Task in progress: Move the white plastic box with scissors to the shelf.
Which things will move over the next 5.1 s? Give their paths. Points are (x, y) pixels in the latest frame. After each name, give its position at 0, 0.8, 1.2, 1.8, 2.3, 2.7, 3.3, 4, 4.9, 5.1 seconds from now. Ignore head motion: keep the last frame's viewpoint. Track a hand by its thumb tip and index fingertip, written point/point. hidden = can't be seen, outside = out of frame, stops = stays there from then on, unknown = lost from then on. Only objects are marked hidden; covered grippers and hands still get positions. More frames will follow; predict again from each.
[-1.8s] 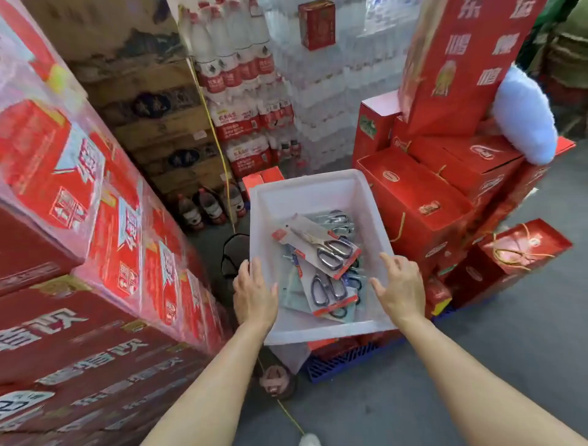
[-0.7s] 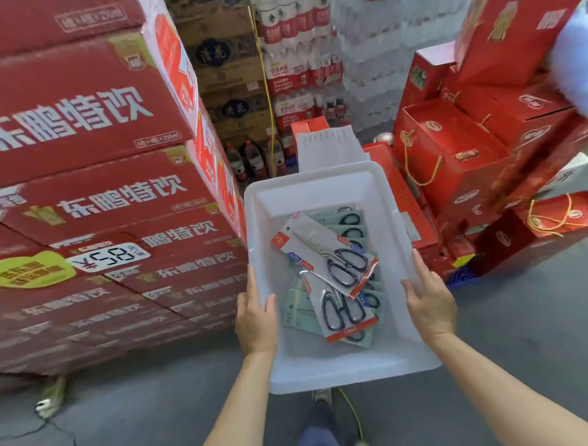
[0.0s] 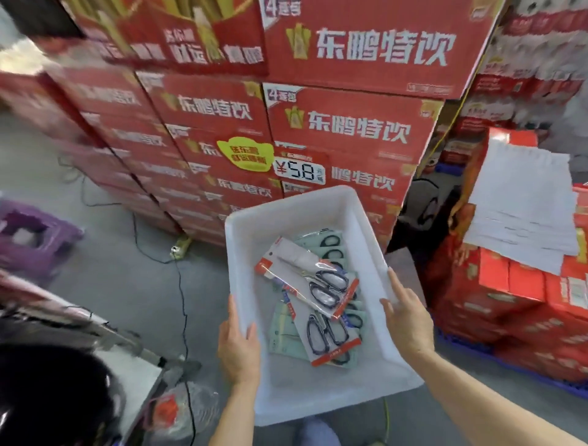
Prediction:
white plastic box: (312, 303) (137, 215) (85, 189) (21, 164) outside outside outside outside outside outside
left hand: (255, 325)/(232, 297) (95, 257)/(60, 244) (52, 234)/(12, 229) outside outside outside outside outside outside outside
right hand: (384, 298)/(392, 265) (200, 191)/(195, 166) (144, 162)/(137, 141) (75, 141)/(67, 124) (37, 135)/(27, 119) outside outside outside outside outside

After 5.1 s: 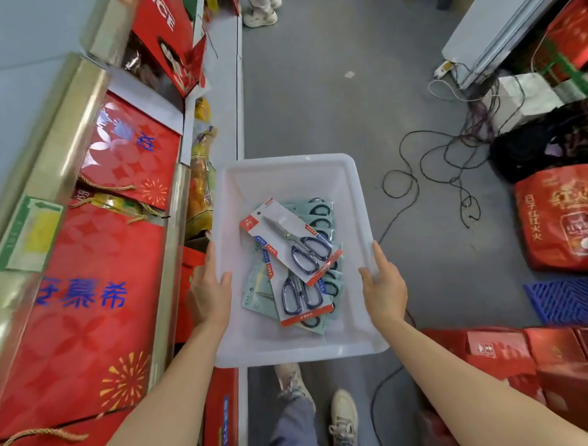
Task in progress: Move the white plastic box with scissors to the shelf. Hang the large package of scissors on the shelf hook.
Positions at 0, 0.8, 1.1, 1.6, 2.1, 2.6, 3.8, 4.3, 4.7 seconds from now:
large scissors in red-and-white package: (292, 241) (292, 241) (292, 241) (291, 253) (299, 252) (272, 218) outside hidden hidden
large scissors in red-and-white package: (296, 291) (296, 291) (296, 291) (302, 290) (305, 291) (218, 274) hidden hidden hidden
left hand: (230, 276)/(210, 245) (234, 263)/(218, 238) (246, 275)/(225, 250) (294, 266)/(269, 265) (285, 266)/(272, 251) (201, 265)/(169, 241) unknown
right hand: (364, 266)/(379, 240) (346, 258)/(359, 236) (349, 267)/(362, 243) (303, 255)/(315, 230) (295, 255)/(307, 227) (255, 263)/(281, 210) unknown

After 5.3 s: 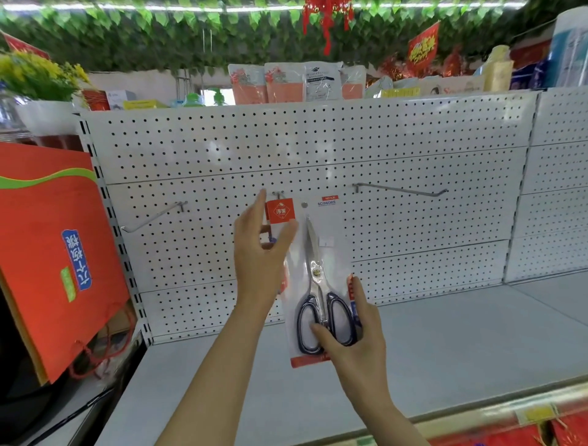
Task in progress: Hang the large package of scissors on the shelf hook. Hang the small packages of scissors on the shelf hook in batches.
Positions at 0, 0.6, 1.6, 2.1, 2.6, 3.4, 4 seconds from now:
large scissors in red-and-white package: (314, 278) (304, 271) (289, 252) stops
left hand: (291, 220)/(264, 190) (305, 236)/(283, 196) (345, 262)/(326, 206) (488, 408)/(486, 360) outside outside outside
right hand: (314, 328)/(351, 276) (300, 314)/(334, 271) (368, 295)/(395, 263) outside outside outside outside

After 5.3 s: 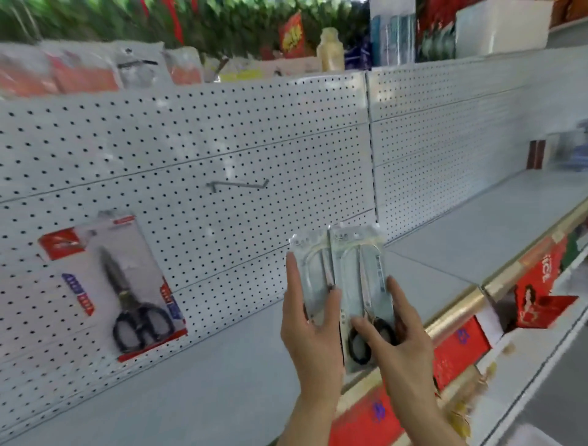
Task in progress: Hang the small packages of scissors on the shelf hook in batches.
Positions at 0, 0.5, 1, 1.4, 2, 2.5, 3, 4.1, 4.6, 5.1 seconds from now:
small scissors in pale green package: (315, 290) (297, 238) (288, 237) (259, 229) hidden hidden hidden hidden hidden hidden
small scissors in pale green package: (364, 294) (367, 247) (361, 244) (314, 240) (273, 234) (254, 224) stops
left hand: (337, 286)/(291, 252) (298, 228)/(244, 198) (283, 226)/(238, 199) (254, 211)/(222, 193) (265, 207)/(233, 177) (255, 215)/(214, 177) (414, 334)/(399, 295) outside outside outside
right hand: (353, 320)/(387, 276) (359, 266)/(387, 221) (358, 260)/(381, 215) (313, 257)/(335, 209) (272, 249)/(293, 212) (298, 240)/(306, 212) (457, 343)/(466, 316) outside outside outside

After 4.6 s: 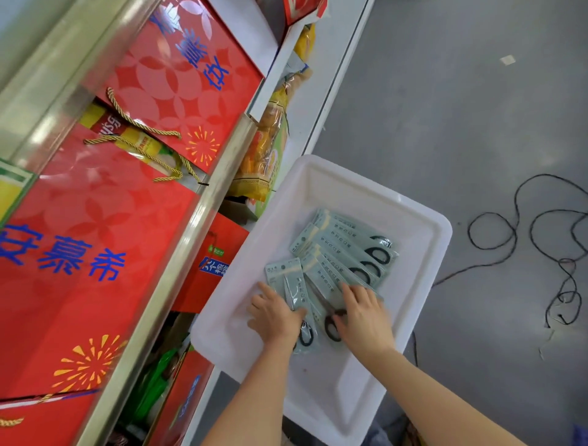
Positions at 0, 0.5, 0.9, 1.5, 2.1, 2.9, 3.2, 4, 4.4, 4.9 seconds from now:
small scissors in pale green package: (291, 302) (274, 304) (215, 290) hidden hidden hidden hidden hidden hidden hidden
small scissors in pale green package: (326, 296) (304, 302) (249, 283) hidden hidden hidden hidden hidden hidden hidden
left hand: (307, 307)/(258, 283) (277, 302)/(250, 271) (217, 277)/(162, 244) unknown
right hand: (338, 325)/(344, 293) (318, 317)/(322, 281) (276, 280)/(287, 224) unknown

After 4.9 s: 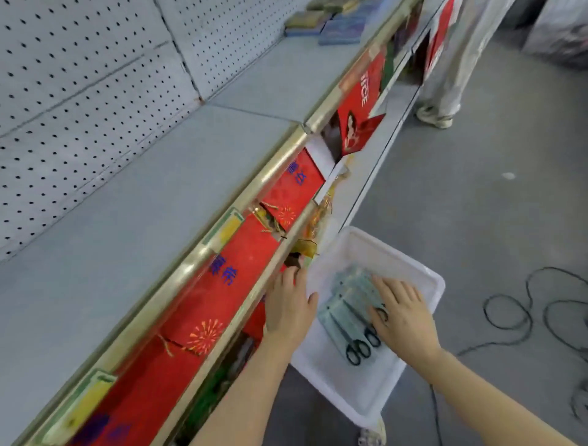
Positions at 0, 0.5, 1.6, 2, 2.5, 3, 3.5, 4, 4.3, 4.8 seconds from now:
small scissors in pale green package: (344, 333) (344, 333) (316, 311) (217, 256) outside outside outside hidden hidden hidden
small scissors in pale green package: (358, 317) (358, 317) (339, 302) (273, 243) (130, 218) (91, 164) outside outside outside outside
left hand: (316, 296)/(303, 270) (354, 321)/(326, 330) (315, 308)/(287, 288) (222, 247)/(154, 233) unknown
right hand: (371, 304)/(377, 282) (384, 334)/(386, 308) (339, 301)/(336, 273) (271, 240)/(264, 195) (115, 206)/(86, 138) (81, 146)/(56, 59) outside outside outside outside

